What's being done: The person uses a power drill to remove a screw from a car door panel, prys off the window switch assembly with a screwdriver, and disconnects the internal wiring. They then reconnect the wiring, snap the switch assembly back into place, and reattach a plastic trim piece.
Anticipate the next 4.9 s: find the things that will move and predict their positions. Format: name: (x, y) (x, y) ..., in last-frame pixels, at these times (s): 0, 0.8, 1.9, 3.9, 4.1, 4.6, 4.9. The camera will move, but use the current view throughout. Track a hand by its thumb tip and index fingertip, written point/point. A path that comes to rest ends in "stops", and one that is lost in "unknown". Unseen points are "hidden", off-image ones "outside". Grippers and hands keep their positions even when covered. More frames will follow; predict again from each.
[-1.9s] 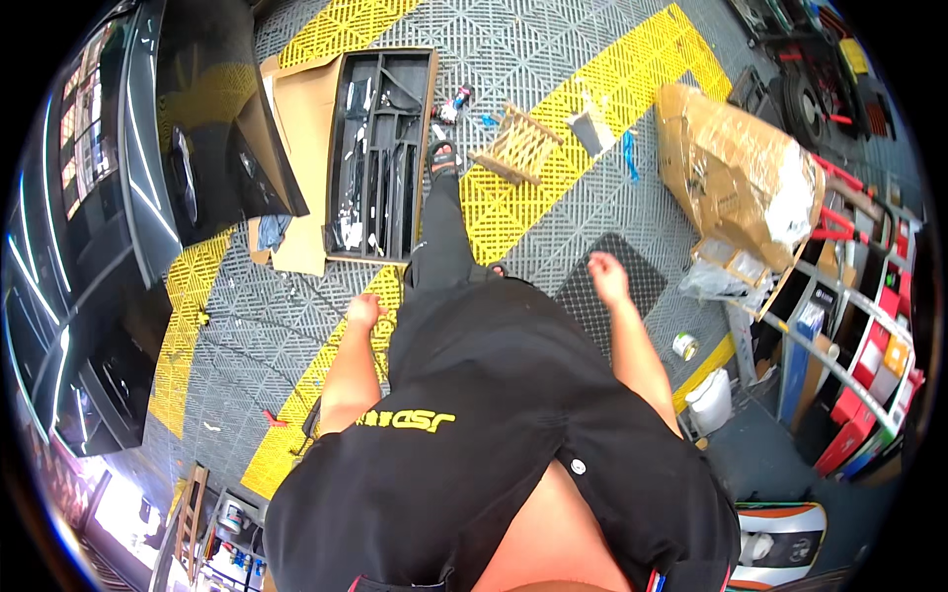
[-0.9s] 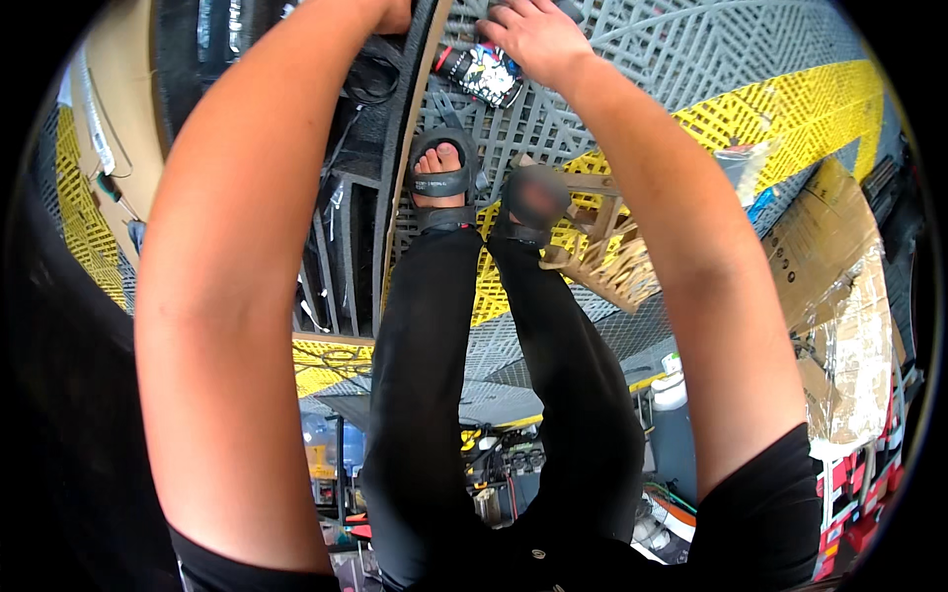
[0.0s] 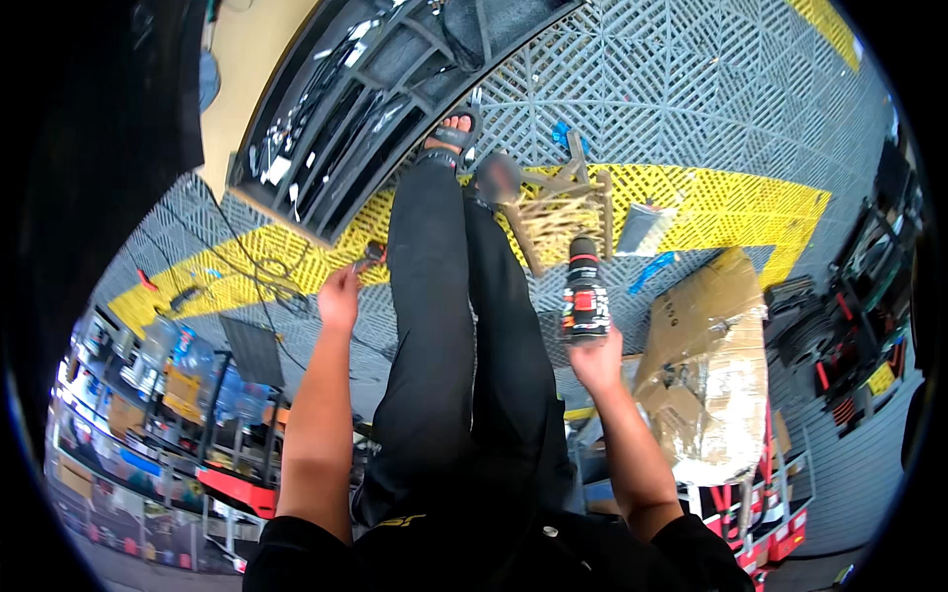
black and red patterned cordless drill: (585, 300) (443, 482) (285, 507) hidden hidden hidden hidden
left hand: (353, 270)/(352, 270) (408, 399)/(419, 389) (270, 486)/(270, 485) unknown
right hand: (569, 332)/(582, 306) (488, 462)/(470, 435) (290, 515)/(266, 510) unknown

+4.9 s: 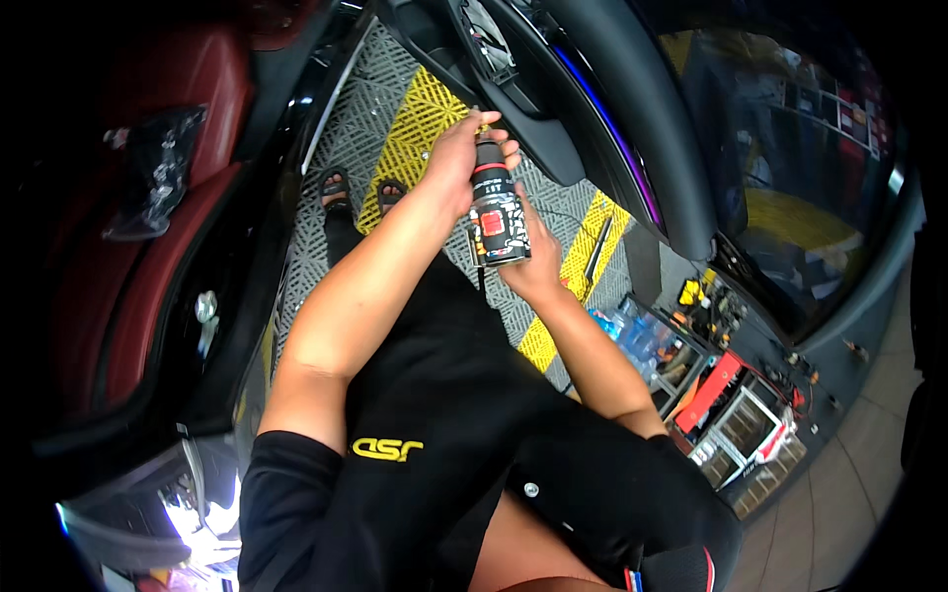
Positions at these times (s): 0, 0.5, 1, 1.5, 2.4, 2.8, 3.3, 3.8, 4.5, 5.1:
black and red patterned cordless drill: (496, 212) (508, 149) (524, 147) (519, 251) (528, 264) (529, 266) (516, 257) (516, 218) (515, 236) (525, 234)
metal driver bit: (480, 118) (514, 84) (528, 93) (539, 175) (532, 192) (533, 193) (528, 188) (565, 166) (565, 192) (577, 195)
left hand: (477, 114)/(497, 120) (509, 85)/(521, 92) (495, 121)/(512, 120) (506, 118)/(514, 111) (521, 98)/(521, 99) (517, 101)/(519, 103) (537, 119)/(518, 113) (537, 126)/(514, 109) (542, 107)/(521, 89) (548, 116)/(522, 95)
right hand: (497, 246)/(519, 187) (516, 187)/(528, 127) (523, 185)/(543, 138) (508, 243)/(530, 226) (507, 258)/(524, 241) (508, 264)/(518, 254) (498, 251)/(509, 242) (498, 192)/(517, 183) (492, 209)/(518, 202) (505, 209)/(530, 205)

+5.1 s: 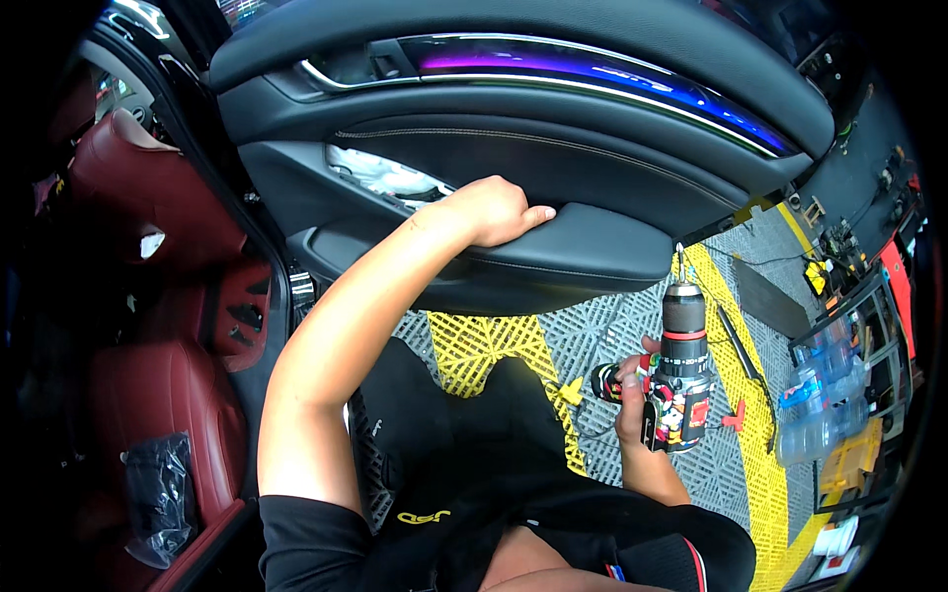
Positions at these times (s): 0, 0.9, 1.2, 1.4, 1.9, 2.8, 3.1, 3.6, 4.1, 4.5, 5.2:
black and red patterned cordless drill: (678, 377) (598, 397) (575, 392) (585, 386) (563, 378) (537, 308) (528, 285) (531, 275) (529, 260) (537, 265) (538, 283)
metal driver bit: (680, 260) (533, 292) (495, 302) (495, 302) (473, 301) (479, 231) (467, 214) (467, 214) hidden hidden hidden
small silver screw: hidden (478, 251) (476, 277) (475, 289) (449, 292) (471, 219) (463, 205) (461, 210) hidden hidden hidden
left hand: (555, 212)/(513, 229) (470, 251)/(463, 244) (476, 275)/(475, 257) (458, 278)/(464, 261) (433, 282)/(441, 267) (476, 248)/(486, 221) (468, 233)/(478, 208) (457, 273)/(462, 251) (392, 333)/(393, 319) (317, 371)/(302, 361) (317, 383)/(303, 374)
right hand: (626, 375)/(649, 340) (580, 399)/(558, 383) (577, 384)/(549, 383) (543, 417)/(531, 388) (516, 423)/(506, 389) (538, 340)/(539, 297) (535, 317)/(530, 277) (544, 308)/(533, 267) (559, 296)/(535, 239) (562, 301)/(544, 250) (569, 317)/(543, 247)

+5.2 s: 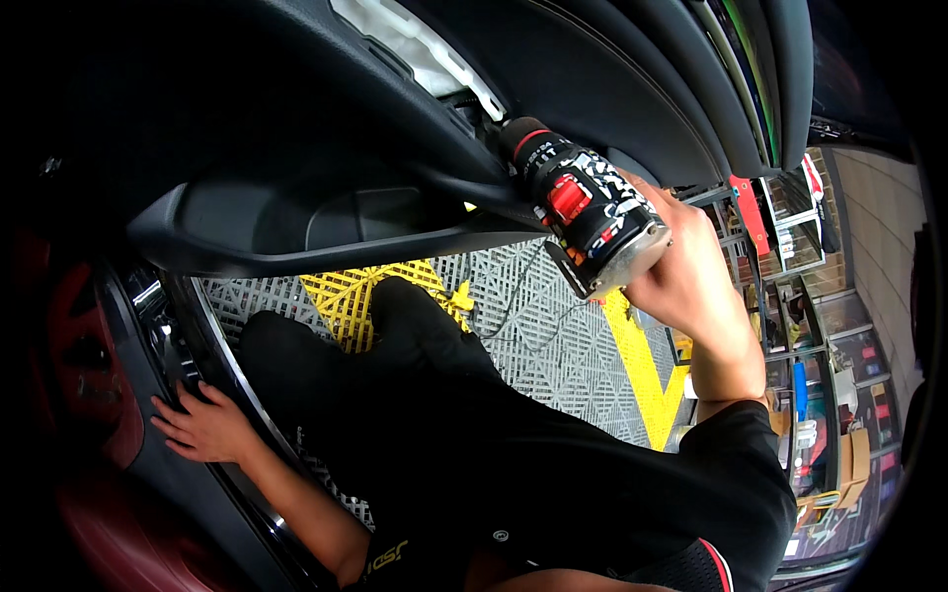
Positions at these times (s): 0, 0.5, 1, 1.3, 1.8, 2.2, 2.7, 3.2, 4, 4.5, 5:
black and red patterned cordless drill: (581, 203) (587, 209) (586, 205) (628, 260) (516, 327) hidden hidden hidden hidden (499, 366) (499, 366)
green and black screwdriver: hidden hidden hidden hidden hidden hidden hidden hidden hidden (140, 277) (596, 196)
left hand: (194, 386)/(173, 384) (195, 393)/(176, 394) (193, 391)/(175, 394) (186, 393)/(169, 396) (171, 384)/(154, 384) (181, 428)/(149, 420) (165, 441)/(145, 443) (96, 322)/(87, 322) (82, 330)/(81, 336) (126, 292)/(123, 284) (442, 162)/(461, 108)
right hand: (621, 244)/(598, 164) (619, 253)/(602, 172) (616, 250)/(599, 177) (613, 310)/(614, 218) (533, 351)/(528, 334) (487, 375)/(492, 361) (487, 372)/(483, 364) (480, 326)/(476, 322) (491, 339)/(490, 333) (354, 328)/(336, 286) (550, 214)/(611, 181)

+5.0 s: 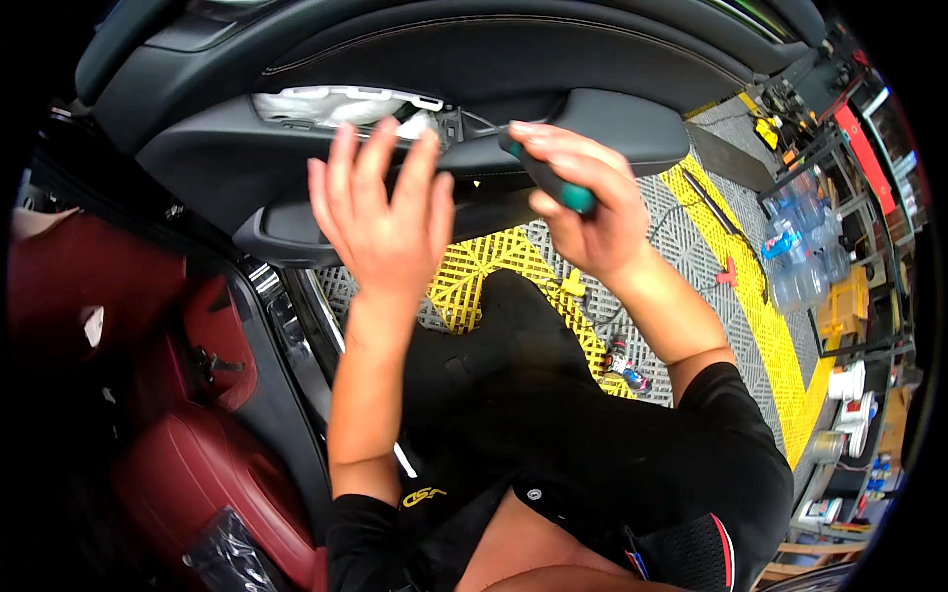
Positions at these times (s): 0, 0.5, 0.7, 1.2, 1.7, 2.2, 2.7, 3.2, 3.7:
green and black screwdriver: (545, 175) (500, 149) (495, 147) (492, 152) (494, 156) (492, 159) (495, 151) (491, 143) (501, 147)
left hand: (440, 181)/(427, 139) (423, 157)/(401, 130) (423, 157)/(403, 131) (420, 158)/(403, 131) (419, 162)/(400, 134) (415, 158)/(396, 130) (426, 149)/(417, 127) (417, 156)/(421, 127) (423, 157)/(421, 128)
right hand: (515, 203)/(541, 157) (479, 164)/(489, 131) (478, 160)/(485, 130) (475, 165)/(475, 135) (475, 170)/(481, 137) (474, 170)/(480, 140) (490, 182)/(496, 148) (495, 156)/(470, 155) (499, 160)/(485, 158)

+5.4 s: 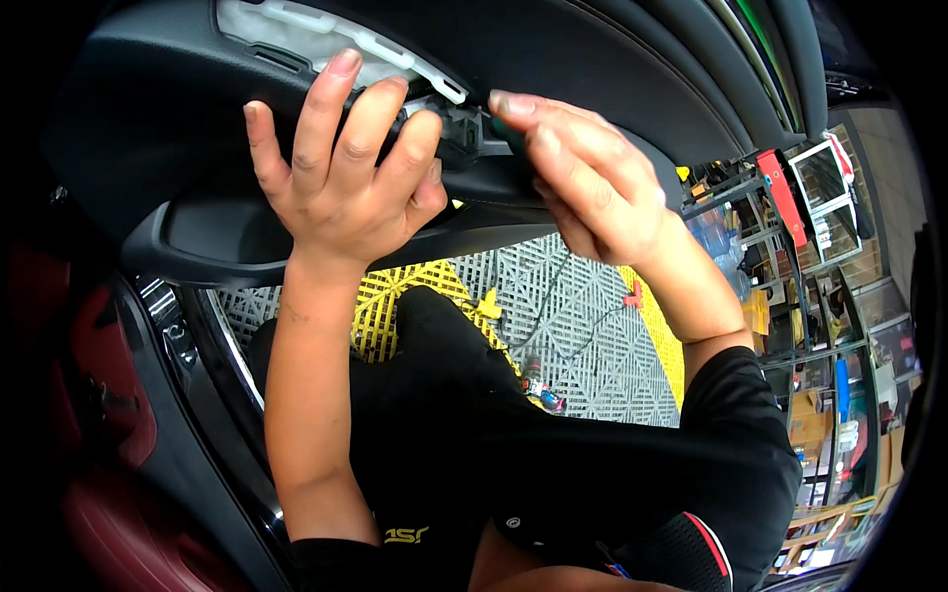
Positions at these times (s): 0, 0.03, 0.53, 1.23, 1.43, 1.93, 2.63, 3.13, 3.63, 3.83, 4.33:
green and black screwdriver: (511, 133) (505, 134) (528, 103) (532, 133) (530, 132) (531, 133) (540, 129) (530, 111) (542, 130) (518, 116) (503, 114)
left hand: (427, 154)/(421, 117) (428, 154)/(422, 117) (424, 150)/(420, 122) (225, 303)/(228, 289) (222, 304)/(215, 290) (226, 296)/(222, 286) (231, 293)/(228, 281) (235, 289)/(232, 277) (238, 294)/(235, 283) (234, 291)/(231, 279) (232, 292)/(228, 280)
right hand: (514, 171)/(505, 132) (512, 174)/(504, 137) (538, 119)/(533, 65) (553, 174)/(580, 147) (532, 169)/(588, 143) (530, 148)/(568, 153) (535, 116)/(574, 124) (547, 90)/(554, 132) (533, 133)/(558, 155) (519, 120)/(547, 113) (494, 128)/(519, 141)

